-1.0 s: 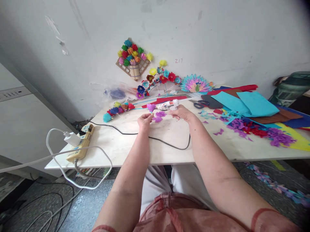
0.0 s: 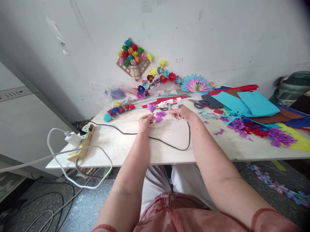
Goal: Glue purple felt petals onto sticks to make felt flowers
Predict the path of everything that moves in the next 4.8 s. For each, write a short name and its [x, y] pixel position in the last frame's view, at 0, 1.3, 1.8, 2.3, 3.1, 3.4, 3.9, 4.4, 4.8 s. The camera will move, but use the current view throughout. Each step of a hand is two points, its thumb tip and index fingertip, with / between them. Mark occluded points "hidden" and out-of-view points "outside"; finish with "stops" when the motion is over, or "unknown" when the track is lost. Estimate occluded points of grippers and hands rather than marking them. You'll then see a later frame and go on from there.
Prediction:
white hot glue gun: [170, 103] [171, 102] [170, 104] [168, 104] [169, 104] [168, 105] [171, 102] [182, 97] [182, 97]
right hand: [169, 112]/[172, 114] [168, 111]/[173, 113] [167, 113]/[172, 114] [166, 113]/[172, 113] [166, 112]/[172, 113] [166, 114]/[172, 115] [167, 110]/[172, 111] [175, 101]/[178, 104] [176, 104]/[178, 105]

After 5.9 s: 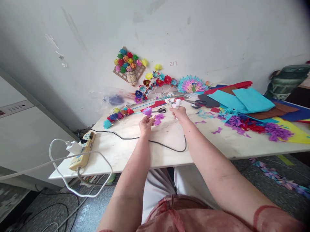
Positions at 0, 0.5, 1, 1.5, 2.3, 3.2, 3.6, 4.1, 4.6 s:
white hot glue gun: [174, 102] [173, 102] [172, 101] [168, 105] [165, 109] stops
right hand: [169, 109]/[172, 110] [169, 109]/[171, 110] [168, 109]/[170, 110] [165, 112]/[169, 115] [163, 117]/[167, 117] stops

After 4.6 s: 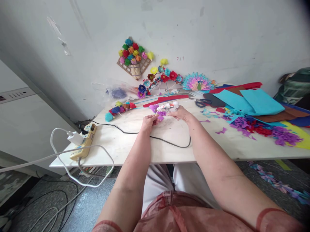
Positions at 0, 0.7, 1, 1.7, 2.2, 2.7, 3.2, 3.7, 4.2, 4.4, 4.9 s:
white hot glue gun: [170, 106] [170, 106] [170, 106] [176, 109] [175, 113] [181, 115] stops
right hand: [166, 115]/[171, 114] [166, 116]/[171, 115] [167, 115]/[172, 115] [177, 113]/[178, 111] [178, 113]/[180, 111] [164, 116]/[163, 117] [159, 121]/[159, 120] [159, 116]/[158, 117] [161, 111]/[160, 111] [161, 111]/[160, 111] [163, 116]/[160, 116]

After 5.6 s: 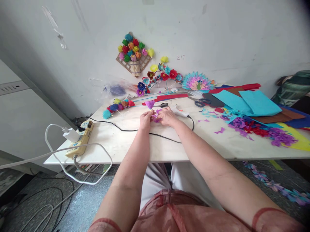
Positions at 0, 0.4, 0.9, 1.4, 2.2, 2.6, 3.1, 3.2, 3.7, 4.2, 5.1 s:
purple felt flower on a stick: [150, 104] [149, 104] [149, 104] [149, 105] [152, 104] [154, 105] [156, 106] [156, 106] [156, 107] stops
purple felt petal: [157, 113] [157, 112] [157, 112] [158, 112] [159, 111] [160, 112] [162, 112] [161, 112] [162, 108] [164, 102] [160, 108]
left hand: [154, 109]/[155, 112] [153, 109]/[154, 111] [153, 110]/[153, 112] [154, 110]/[153, 112] [155, 110]/[155, 111] [156, 111]/[157, 111] [158, 112]/[159, 113] [158, 112]/[158, 113] [159, 113]/[158, 117] stops
right hand: [158, 121]/[157, 121] [158, 117]/[157, 117] [161, 116]/[157, 116] [160, 114]/[158, 115] [162, 113]/[161, 113] [164, 109]/[162, 110] [162, 114]/[164, 115] [162, 113]/[164, 114] [163, 107]/[164, 108] [167, 102]/[167, 103] [160, 106]/[164, 108]

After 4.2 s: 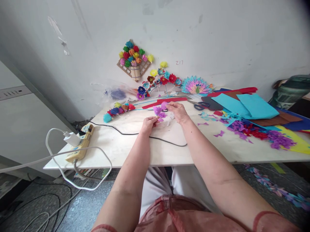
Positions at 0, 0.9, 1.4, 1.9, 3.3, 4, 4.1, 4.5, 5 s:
purple felt petal: [164, 106] [160, 112] stops
right hand: [167, 106]/[167, 106] [160, 110]/[164, 111] [160, 110]/[162, 111] [160, 111]/[162, 111] [158, 111]/[161, 112] [159, 111]/[162, 112] [159, 111]/[162, 112] [160, 111]/[163, 111] [165, 106]/[164, 110]

